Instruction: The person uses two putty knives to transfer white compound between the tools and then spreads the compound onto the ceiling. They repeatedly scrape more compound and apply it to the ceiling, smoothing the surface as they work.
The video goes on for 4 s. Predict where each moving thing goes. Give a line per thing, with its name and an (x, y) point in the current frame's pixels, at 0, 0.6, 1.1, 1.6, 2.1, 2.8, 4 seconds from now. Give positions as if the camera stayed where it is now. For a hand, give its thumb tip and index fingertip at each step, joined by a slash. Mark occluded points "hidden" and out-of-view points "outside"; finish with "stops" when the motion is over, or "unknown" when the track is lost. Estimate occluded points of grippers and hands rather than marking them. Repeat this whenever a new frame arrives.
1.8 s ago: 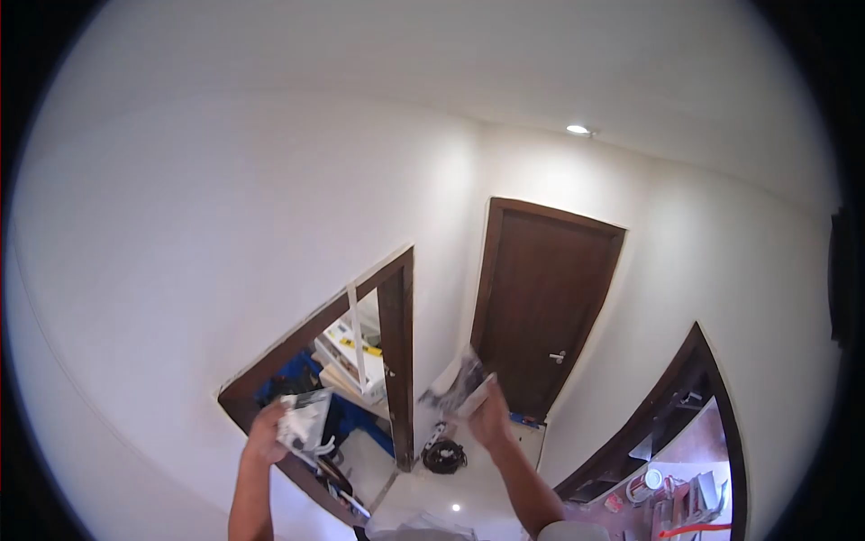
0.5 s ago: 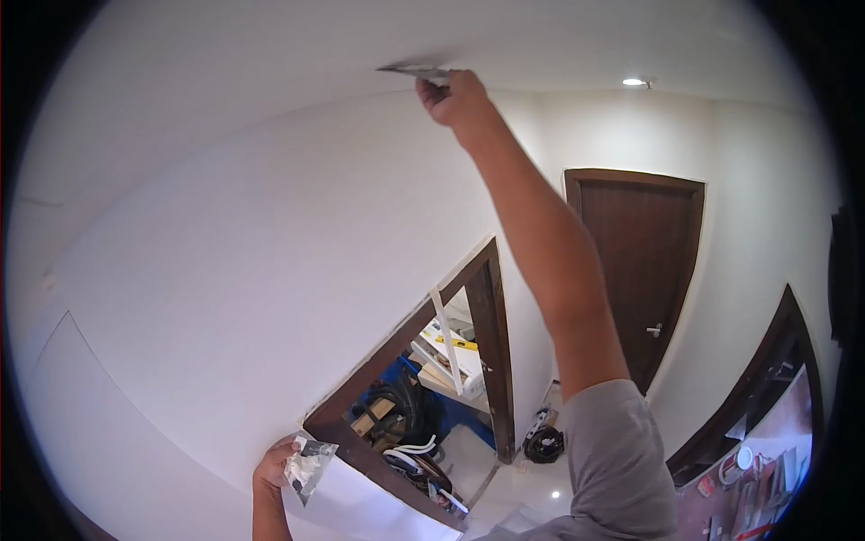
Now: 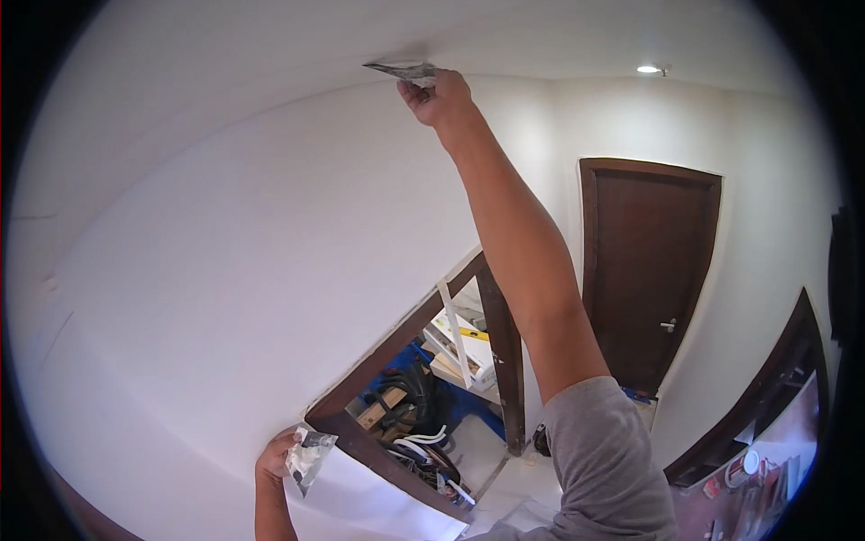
wide metal putty knife: (406, 72) (507, 21) (661, 41) (415, 58) (417, 64) (652, 13) (571, 15)
right hand: (436, 76)/(423, 70) (551, 33)/(532, 31) (674, 52)/(658, 42) (445, 52)/(432, 47) (446, 63)/(434, 61) (680, 27)/(653, 15) (602, 27)/(574, 15)

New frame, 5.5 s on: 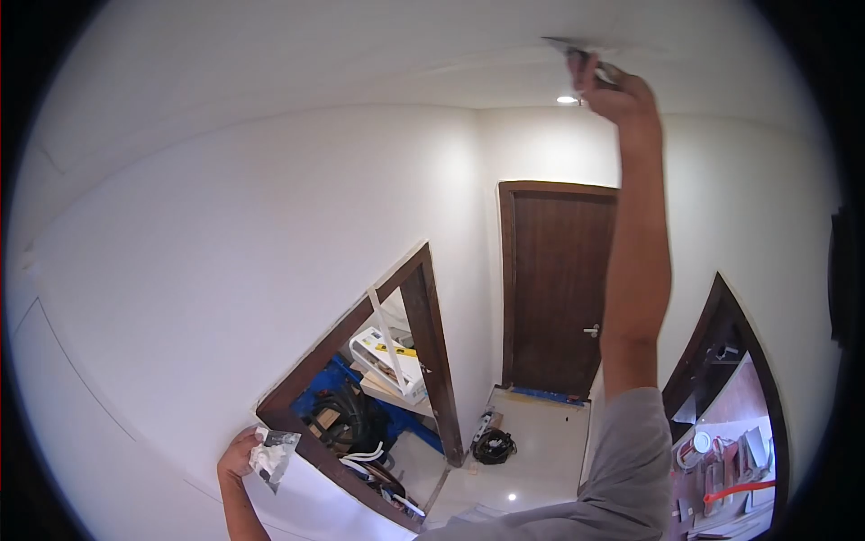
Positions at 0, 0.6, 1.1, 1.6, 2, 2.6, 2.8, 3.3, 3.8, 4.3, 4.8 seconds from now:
wide metal putty knife: (272, 456) (291, 454) (400, 466) (383, 462) (392, 477) (391, 479) (397, 475) (386, 479) (407, 453) (414, 449) (419, 465)
wide metal putty knife: (581, 57) (491, 282) (436, 446) (434, 466) (294, 337) (92, 227) (103, 216) (253, 225) (466, 437) (473, 451) (442, 458)
left hand: (259, 437)/(267, 433) (273, 441)/(286, 438) (380, 472)/(384, 468) (365, 471)/(368, 465) (369, 482)/(377, 478) (366, 481)/(374, 486) (372, 481)/(379, 485) (364, 483)/(375, 476) (384, 461)/(396, 454) (389, 441)/(403, 437) (407, 447)/(420, 445)
right hand: (602, 66)/(577, 58) (515, 285)/(499, 276) (463, 450)/(441, 436) (443, 464)/(436, 455) (316, 352)/(301, 330) (103, 232)/(120, 236) (105, 213)/(126, 221) (266, 227)/(271, 237) (482, 439)/(462, 433) (484, 459)/(475, 448) (466, 480)/(448, 470)

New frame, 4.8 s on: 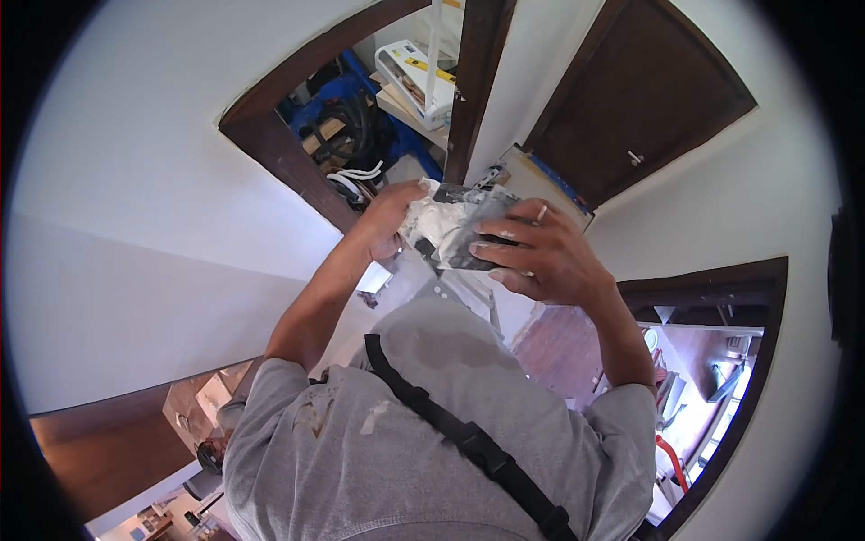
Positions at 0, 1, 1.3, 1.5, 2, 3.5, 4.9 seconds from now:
wide metal putty knife: (435, 220) (262, 170) (218, 187) (222, 191) (224, 187) (228, 189) (233, 197)
wide metal putty knife: (481, 230) (696, 133) hidden hidden hidden hidden hidden
left hand: (427, 189)/(444, 191) (241, 140)/(265, 137) (203, 155)/(221, 148) (205, 159)/(218, 149) (211, 152)/(226, 145) (210, 157)/(220, 148) (216, 162)/(228, 161)
right hand: (501, 278)/(484, 254) (705, 157)/(692, 132) unknown

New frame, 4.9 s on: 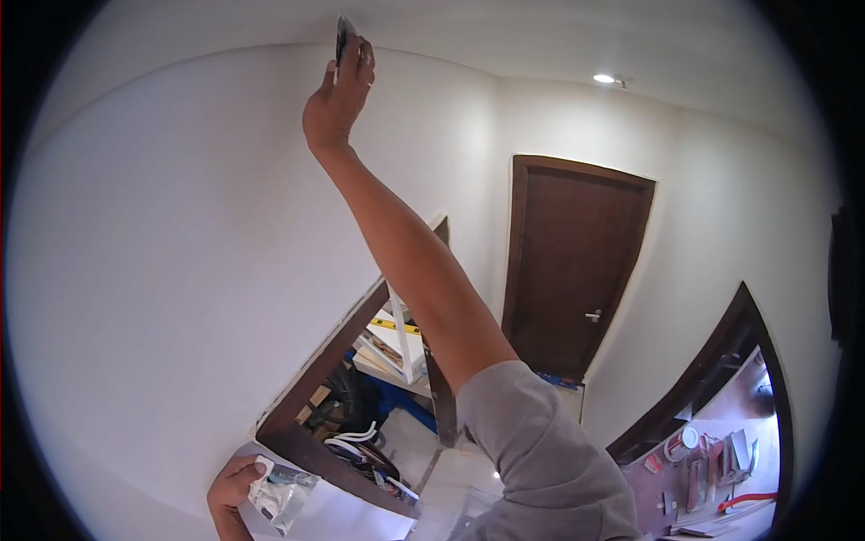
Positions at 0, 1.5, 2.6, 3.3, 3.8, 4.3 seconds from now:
wide metal putty knife: (345, 39) (640, 32) (444, 16) (626, 85) (663, 50) (342, 53)
right hand: (339, 69)/(366, 36) (603, 31)/(645, 30) (404, 19)/(420, 17) (611, 85)/(626, 77) (641, 47)/(674, 39) (319, 66)/(338, 55)

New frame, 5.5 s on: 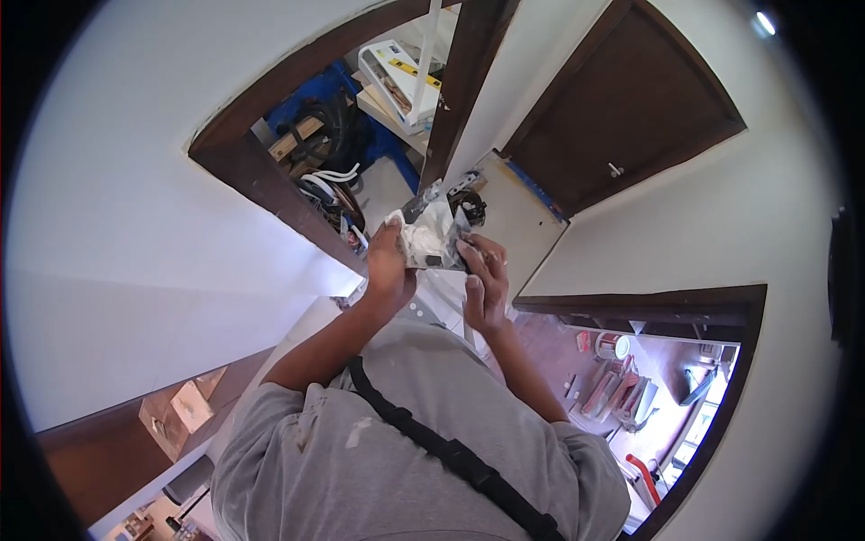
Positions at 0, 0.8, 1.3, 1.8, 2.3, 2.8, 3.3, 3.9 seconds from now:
wide metal putty knife: (422, 235) (413, 256) (392, 219) (394, 244) (416, 268) (394, 252) (405, 246) (318, 202)
wide metal putty knife: (451, 234) (431, 275) (454, 256) (446, 249) (468, 238) (478, 255) (446, 252) (488, 199)
left hand: (396, 221)/(409, 213) (406, 224)/(400, 227) (375, 199)/(385, 201) (366, 234)/(379, 230) (395, 242)/(416, 239) (377, 222)/(398, 226) (393, 211)/(408, 216) (290, 187)/(307, 180)
right hand: (474, 273)/(463, 244) (436, 244)/(423, 247) (487, 262)/(457, 247) (459, 267)/(452, 248) (499, 213)/(465, 216) (499, 272)/(488, 259) (467, 292)/(449, 276) (540, 202)/(509, 181)

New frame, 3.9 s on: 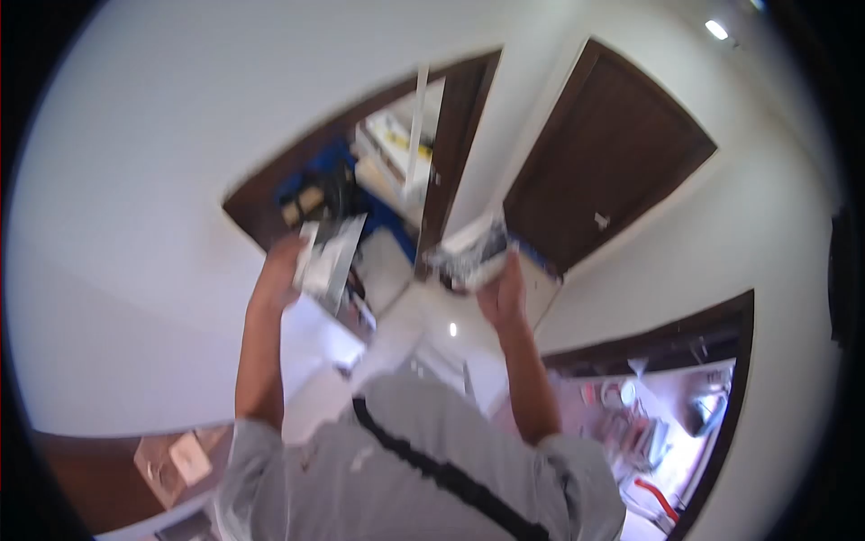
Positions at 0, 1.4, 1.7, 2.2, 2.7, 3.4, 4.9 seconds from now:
wide metal putty knife: (328, 258) (209, 297) stops
left hand: (306, 244)/(319, 240) (192, 269)/(207, 262) (193, 271)/(208, 264) (193, 267)/(206, 263) (193, 267)/(207, 263) (193, 265)/(208, 264) (196, 267)/(210, 269)

